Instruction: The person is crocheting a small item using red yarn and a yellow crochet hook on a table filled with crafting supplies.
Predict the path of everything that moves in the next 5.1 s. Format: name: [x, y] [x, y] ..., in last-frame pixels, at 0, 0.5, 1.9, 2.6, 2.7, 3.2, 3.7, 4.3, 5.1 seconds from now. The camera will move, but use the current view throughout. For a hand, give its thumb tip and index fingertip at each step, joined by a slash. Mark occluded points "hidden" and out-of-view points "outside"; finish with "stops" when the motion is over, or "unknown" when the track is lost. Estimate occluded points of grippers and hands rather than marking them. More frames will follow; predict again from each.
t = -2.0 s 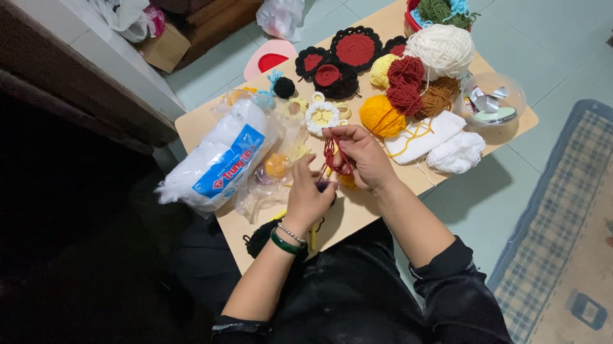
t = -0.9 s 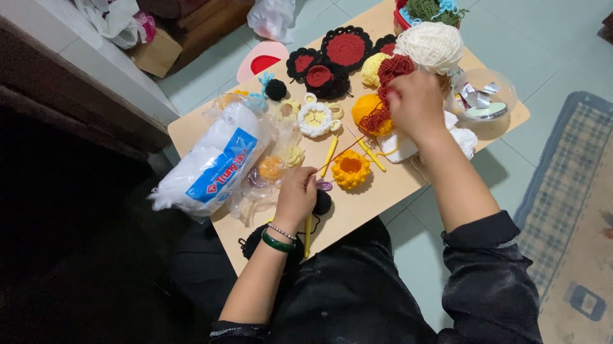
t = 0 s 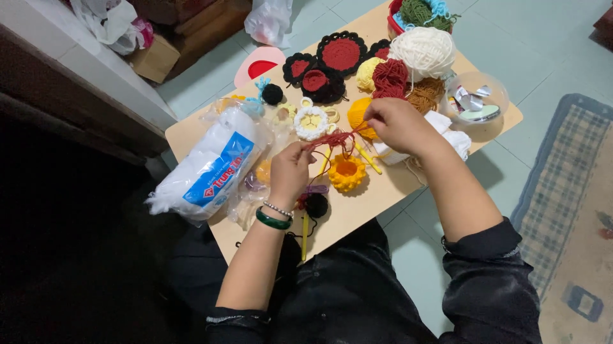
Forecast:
tangle of red yarn: [335, 140] [312, 148] [316, 155] [329, 143] [337, 136] [354, 129] [353, 129] [312, 166] [328, 162]
left hand: [307, 150]/[315, 147] [305, 148]/[311, 148] [313, 149]/[312, 149] [325, 167]/[321, 144] [320, 163]/[314, 144] [313, 158]/[317, 161] [289, 159]/[295, 164] [295, 171]/[303, 170] [323, 164]/[321, 157]
right hand: [371, 122]/[368, 120] [317, 156]/[316, 148] [323, 157]/[321, 136] [340, 126]/[345, 125] [348, 120]/[355, 116] [365, 105]/[367, 98] [392, 107]/[392, 105] [318, 162]/[313, 159] [329, 153]/[330, 154]

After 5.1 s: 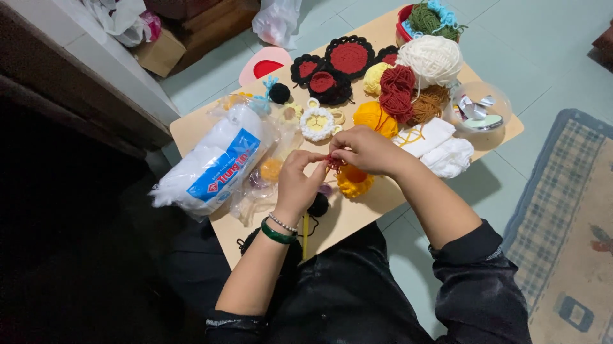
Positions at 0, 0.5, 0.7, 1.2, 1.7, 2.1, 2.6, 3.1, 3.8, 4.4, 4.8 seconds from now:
left hand: [327, 164]/[325, 158] [317, 159]/[320, 160] [317, 160]/[321, 162] [310, 159]/[314, 160] [316, 163]/[321, 162] [312, 164]/[317, 165] [318, 165]/[321, 165] [320, 169]/[326, 167] [315, 167]/[319, 165] [323, 171]/[322, 171] [326, 174]/[325, 172]
right hand: [334, 154]/[335, 155] [325, 162]/[324, 155] [327, 158]/[326, 155] [355, 139]/[350, 129] [326, 164]/[323, 159] [342, 152]/[342, 150] [329, 163]/[325, 161] [331, 166]/[327, 163] [335, 166]/[331, 163] [329, 174]/[325, 170] [331, 170]/[329, 168]

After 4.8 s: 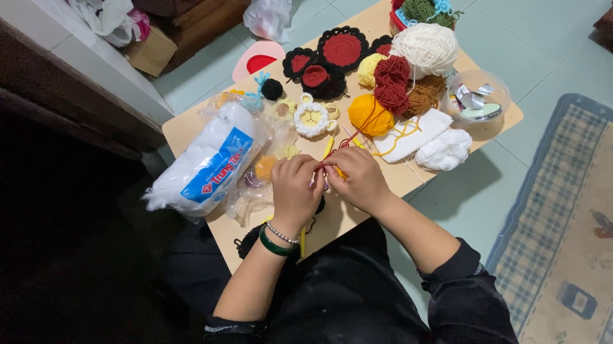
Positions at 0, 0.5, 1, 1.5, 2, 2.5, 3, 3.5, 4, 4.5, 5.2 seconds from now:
small black and red crochet piece: [318, 204] [318, 204] [318, 204] [318, 204] [318, 204] [318, 204] [318, 204] [318, 204] [318, 204] [308, 200] [302, 203]
left hand: [321, 170]/[320, 167] [316, 166]/[318, 165] [321, 168]/[324, 164] [317, 166]/[318, 162] [321, 172]/[325, 157] [320, 168]/[322, 168] [312, 162]/[315, 162] [319, 176]/[323, 179] [306, 164]/[309, 168] [305, 167]/[309, 172] [297, 177]/[299, 179]
right hand: [327, 165]/[325, 163] [335, 164]/[335, 162] [338, 163]/[335, 162] [330, 166]/[329, 165] [328, 166]/[328, 164] [330, 161]/[328, 162] [321, 165]/[314, 159] [330, 155]/[332, 159] [337, 179]/[335, 178] [328, 203]/[325, 193] [314, 216]/[305, 200]

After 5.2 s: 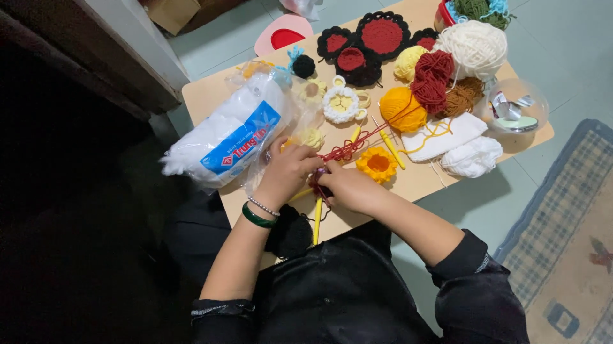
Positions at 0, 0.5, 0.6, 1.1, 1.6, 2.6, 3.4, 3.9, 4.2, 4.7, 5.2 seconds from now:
tangle of red yarn: [340, 153] [350, 158] [350, 159] [339, 173] [341, 170] [347, 148] [346, 97] [345, 105] stops
small black and red crochet piece: [324, 190] [341, 198] [342, 199] [363, 172] [388, 159] hidden hidden [428, 180] [330, 200] [305, 214] [295, 181]
yellow crochet hook: [317, 222] [322, 224] [323, 224] [335, 198] [353, 175] hidden hidden [374, 213] [318, 236] [303, 246] [304, 207]
left hand: [318, 163]/[320, 165] [338, 174]/[338, 174] [335, 173]/[337, 176] [323, 178]/[329, 182] [336, 192]/[334, 176] [334, 137]/[340, 146] [328, 66]/[321, 61] [339, 183]/[352, 169] [326, 202]/[335, 177] [288, 200]/[314, 182] [264, 196]/[283, 160]
right hand: [328, 205]/[321, 188] [343, 212]/[343, 195] [343, 214]/[343, 198] [355, 185]/[354, 174] [371, 162]/[376, 151] unknown

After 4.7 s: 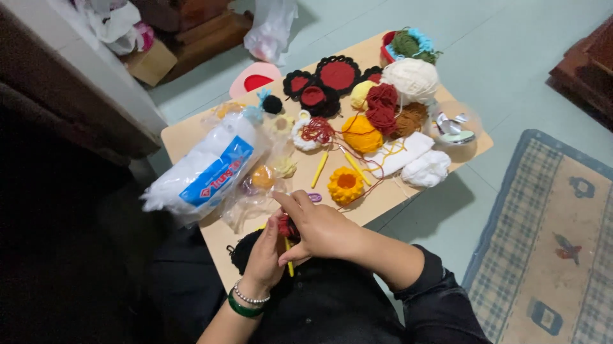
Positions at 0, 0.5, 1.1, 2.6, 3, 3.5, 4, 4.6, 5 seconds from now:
small black and red crochet piece: [288, 226] [279, 195] [266, 202] [292, 221] [289, 228] [289, 245] [290, 250] [297, 244] [306, 228]
yellow crochet hook: [289, 258] [288, 221] [291, 219] [342, 223] [337, 223] [338, 247] [334, 240] [340, 227] [350, 219]
left hand: [272, 216]/[295, 199] [250, 212]/[265, 180] [277, 230]/[249, 188] [278, 236]/[279, 236] [275, 231]/[277, 228] [284, 234]/[285, 233] [281, 236]/[285, 238] [275, 254]/[282, 251] [296, 242]/[300, 243]
right hand: [280, 263]/[274, 192] [289, 229]/[287, 207] [302, 225]/[298, 224] [320, 219]/[316, 220] [319, 217]/[313, 222] [310, 243]/[307, 245] [305, 236]/[306, 244] [314, 230]/[314, 234] [326, 223]/[324, 224]

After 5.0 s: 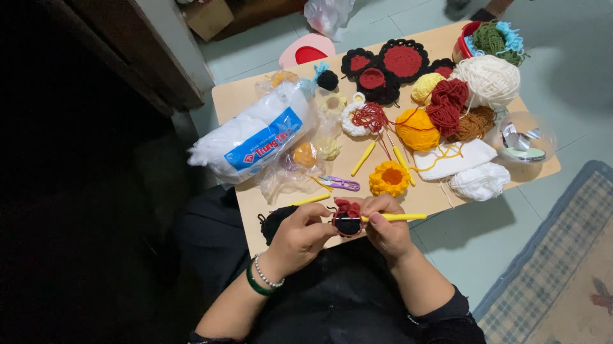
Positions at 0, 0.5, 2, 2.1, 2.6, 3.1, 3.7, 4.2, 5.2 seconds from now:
small black and red crochet piece: [347, 217] [357, 217] [371, 210] [368, 209] [347, 213] [342, 225] [344, 226] [340, 226] [338, 227]
yellow crochet hook: [395, 217] [394, 203] [417, 196] [415, 194] [392, 206] [398, 221] [402, 216] [393, 233] [391, 233]
left hand: [334, 229]/[338, 230] [342, 237]/[340, 240] [341, 222]/[348, 201] [353, 223]/[346, 189] [358, 224]/[327, 175] [353, 238]/[322, 182] [352, 244]/[327, 194] [344, 235]/[315, 192] [345, 238]/[315, 200]
right hand: [368, 215]/[365, 217] [368, 200]/[370, 204] [391, 187]/[388, 192] [388, 187]/[385, 192] [372, 198]/[370, 203] [378, 213]/[366, 214] [392, 207]/[374, 213] [372, 226]/[363, 225] [367, 228]/[364, 228]

